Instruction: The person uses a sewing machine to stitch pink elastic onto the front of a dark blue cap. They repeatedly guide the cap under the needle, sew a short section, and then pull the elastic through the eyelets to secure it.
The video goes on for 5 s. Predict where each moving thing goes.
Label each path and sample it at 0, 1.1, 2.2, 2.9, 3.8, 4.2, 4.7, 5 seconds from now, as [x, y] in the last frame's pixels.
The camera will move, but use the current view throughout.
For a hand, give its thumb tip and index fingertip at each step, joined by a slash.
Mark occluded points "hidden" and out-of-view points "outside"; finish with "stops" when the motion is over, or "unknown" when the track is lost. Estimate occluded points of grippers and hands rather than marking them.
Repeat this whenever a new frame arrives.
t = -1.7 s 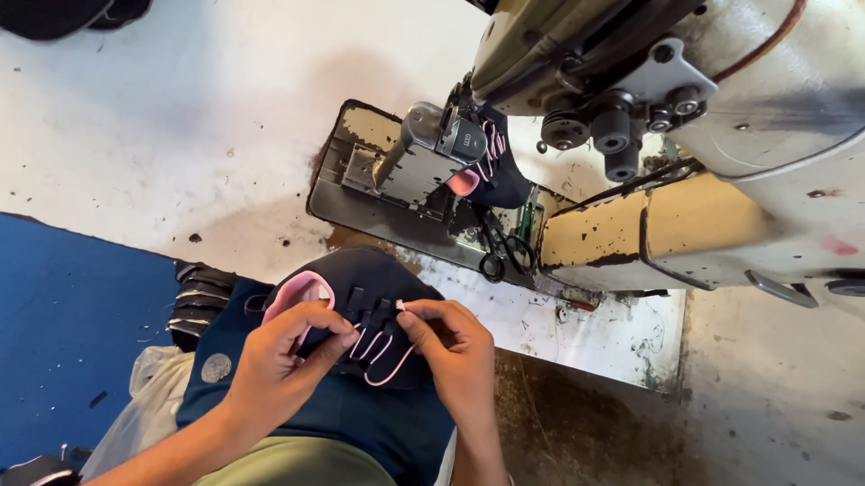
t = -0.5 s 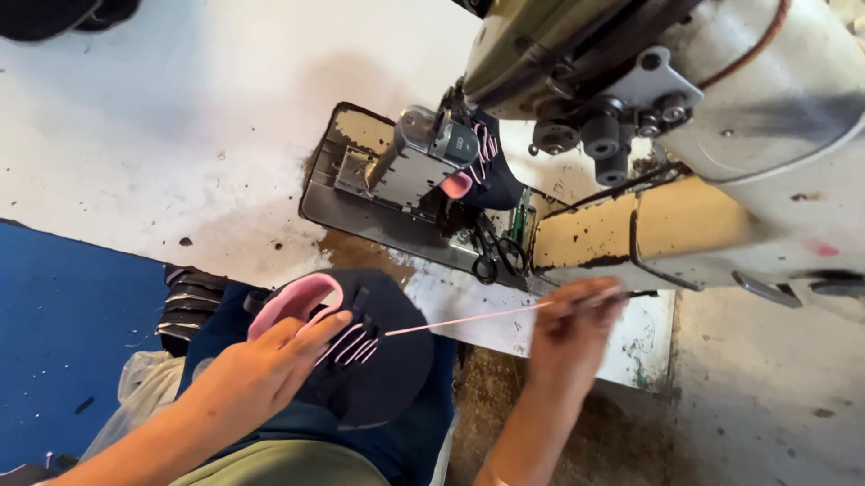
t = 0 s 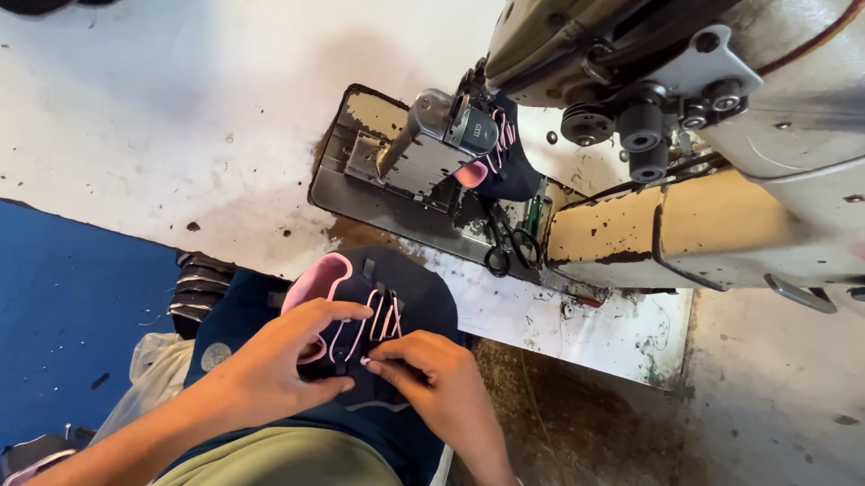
navy shoe upper with pink lining: [378, 324] [384, 354] [366, 319] [359, 341] [353, 388] [361, 393] [359, 401] [384, 362]
left hand: [350, 382]/[368, 311] [347, 358]/[359, 287] [362, 336]/[371, 305] [362, 335]/[367, 323] [344, 365]/[368, 307] [351, 354]/[362, 314] [365, 369]/[372, 325] [390, 296]/[393, 258]
right hand: [374, 369]/[380, 355] [488, 308]/[480, 301] [396, 331]/[398, 323] [381, 341]/[400, 327] [390, 347]/[389, 335] [374, 359]/[377, 342] [384, 357]/[394, 320] [418, 304]/[432, 299]

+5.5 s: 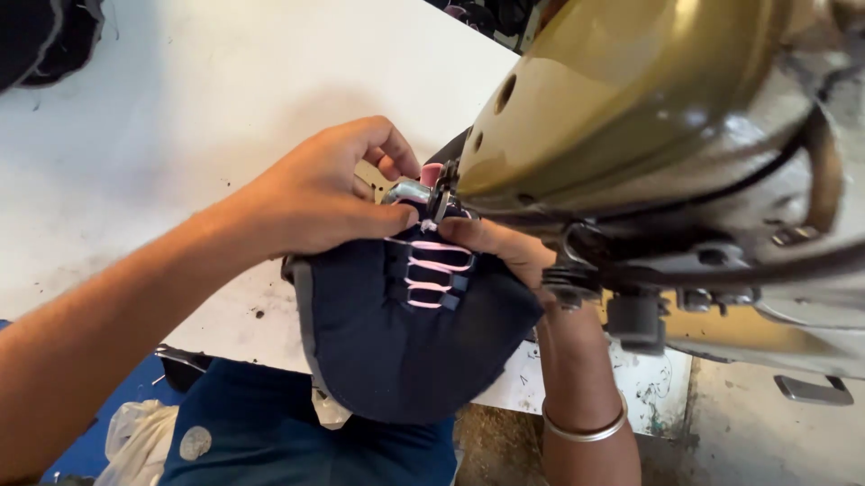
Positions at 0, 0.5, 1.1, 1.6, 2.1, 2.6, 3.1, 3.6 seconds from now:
navy shoe upper with pink lining: [412, 308] [415, 294] [411, 310] [415, 309] [417, 300] [418, 301] [425, 180] [425, 180]
navy shoe upper with pink lining: [443, 159] [443, 159] [443, 159] [443, 159] [443, 159] [443, 159] [443, 159] [444, 71]
left hand: [410, 222]/[412, 181] [415, 204]/[422, 183] [406, 215]/[401, 205] [405, 215]/[408, 201] [408, 199]/[413, 189] [412, 197]/[413, 189] [378, 156]/[316, 103] [423, 107]/[408, 82]
right hand: [448, 223]/[446, 169] [516, 195]/[550, 164] [730, 357]/[794, 374] [666, 345]/[717, 365] [683, 343]/[728, 363] [693, 342]/[737, 363] [533, 331]/[548, 337] [476, 344]/[462, 355]

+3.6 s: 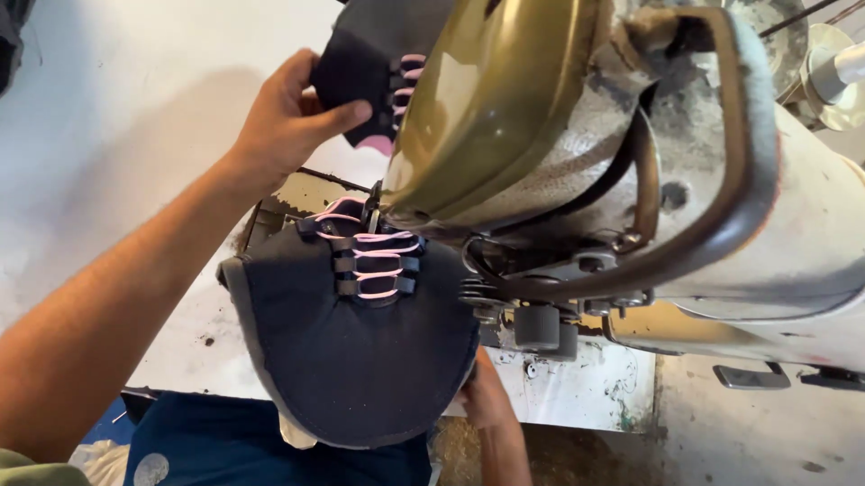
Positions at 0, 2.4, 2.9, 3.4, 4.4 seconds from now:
stack of navy shoe uppers: [8, 40] [8, 40] outside outside outside
black scissors: [466, 381] [461, 321] stops
left hand: [364, 111]/[348, 86] [236, 247]/[196, 221] [68, 79]/[7, 15] [96, 246]/[46, 182] [289, 473]/[270, 379]

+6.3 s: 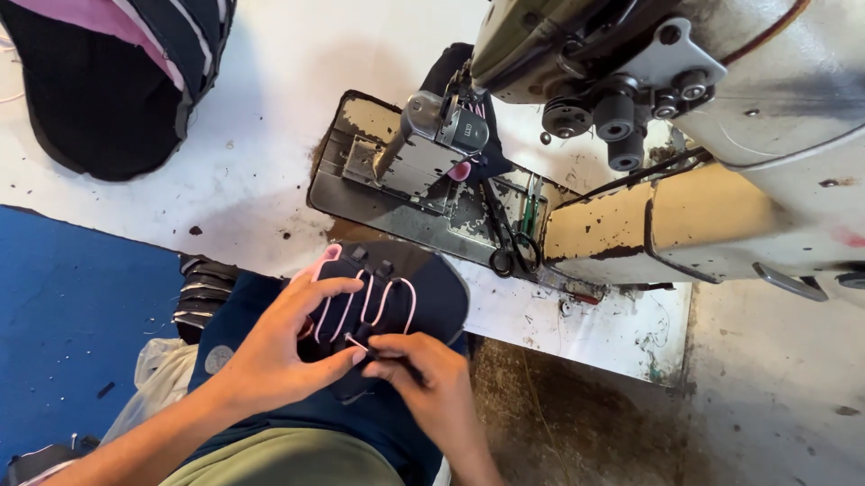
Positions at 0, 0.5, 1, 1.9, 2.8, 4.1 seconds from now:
navy shoe upper with pink lining: [385, 313] [376, 343] [364, 328] [349, 325] [379, 333] [383, 323]
left hand: [355, 355]/[354, 284] [338, 348]/[347, 287] [335, 352]/[360, 302] [359, 329]/[338, 331] [336, 387]/[360, 323] [356, 380]/[360, 329]
right hand: [375, 364]/[377, 344] [544, 303]/[532, 301] [420, 316]/[416, 304] [386, 335]/[391, 320] [546, 296]/[547, 300] [387, 369]/[387, 353]

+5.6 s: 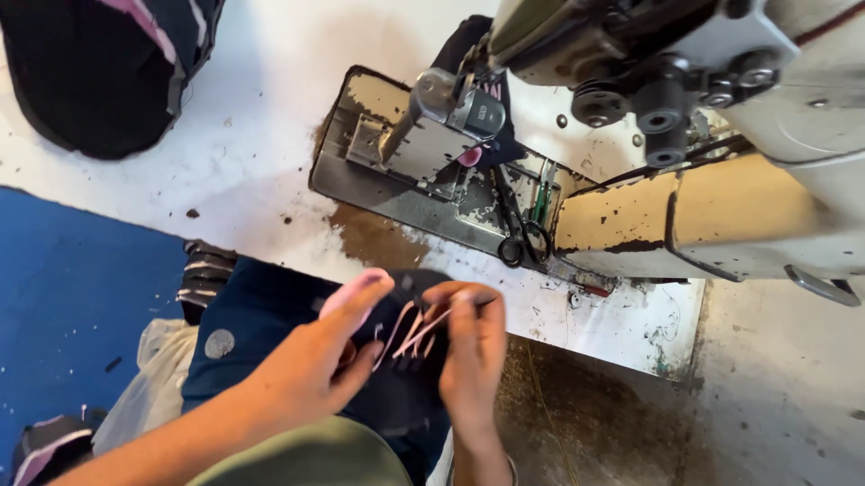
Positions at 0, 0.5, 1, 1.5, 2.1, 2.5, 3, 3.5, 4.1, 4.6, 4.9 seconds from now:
navy shoe upper with pink lining: [399, 344] [374, 326] [369, 312] [367, 315] [356, 315] [352, 319] [365, 341] [353, 388] [357, 397] [385, 347] [432, 242]
left hand: [370, 350]/[376, 281] [346, 352]/[366, 277] [366, 325]/[374, 303] [366, 331]/[376, 304] [360, 341]/[373, 319] [361, 329]/[360, 320] [358, 364]/[352, 303] [341, 368]/[380, 307] [360, 358]/[364, 316] [374, 315]/[375, 270] [431, 147]/[423, 96]
right hand: [465, 300]/[455, 297] [412, 304]/[409, 299] [404, 315]/[402, 308] [398, 326]/[424, 320] [389, 333]/[420, 346] [380, 334]/[397, 324] [442, 308]/[439, 303] [385, 357]/[379, 341] [380, 365]/[382, 329] [411, 310]/[422, 300] [466, 158]/[504, 154]

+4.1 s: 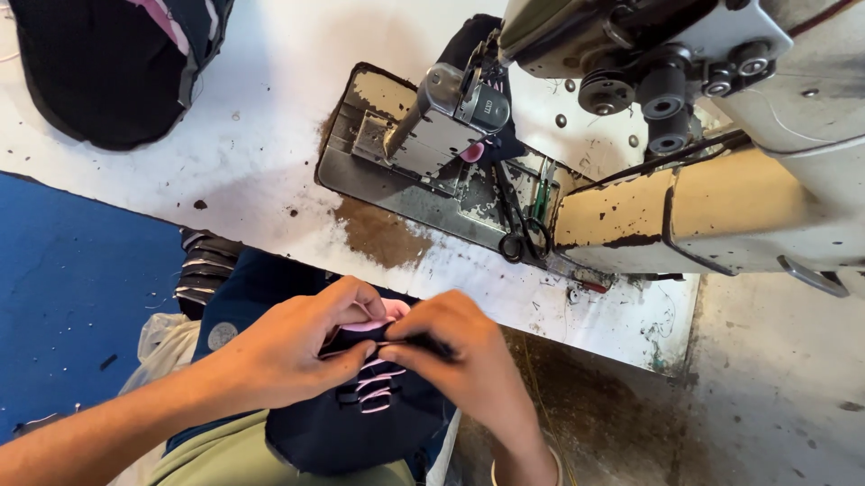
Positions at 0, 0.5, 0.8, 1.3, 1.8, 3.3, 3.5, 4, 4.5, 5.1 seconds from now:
navy shoe upper with pink lining: [487, 94] [487, 94] [487, 94] [487, 94] [487, 94] [487, 94] [487, 94] [487, 94] [487, 94] outside
navy shoe upper with pink lining: [359, 392] [392, 336] [450, 206] [459, 173] [459, 170] [457, 164] [458, 158] [461, 161] [459, 175] [459, 175]
black scissors: [515, 224] [515, 224] hidden hidden hidden hidden hidden hidden hidden [525, 262]
left hand: [370, 349]/[374, 308] [384, 307]/[386, 263] [445, 144]/[438, 93] [456, 83]/[460, 67] [454, 83]/[457, 69] [448, 82]/[453, 73] [448, 84]/[456, 73] [453, 86]/[459, 74] [474, 6]/outside [489, 38]/outside
right hand: [390, 356]/[393, 321] [420, 304]/[430, 294] [476, 156]/[513, 153] [509, 86]/[519, 63] [525, 99]/[525, 82] [685, 241]/[734, 257] [703, 233]/[755, 254] [690, 241]/[730, 259] [523, 245]/[531, 233] [515, 240]/[495, 239]

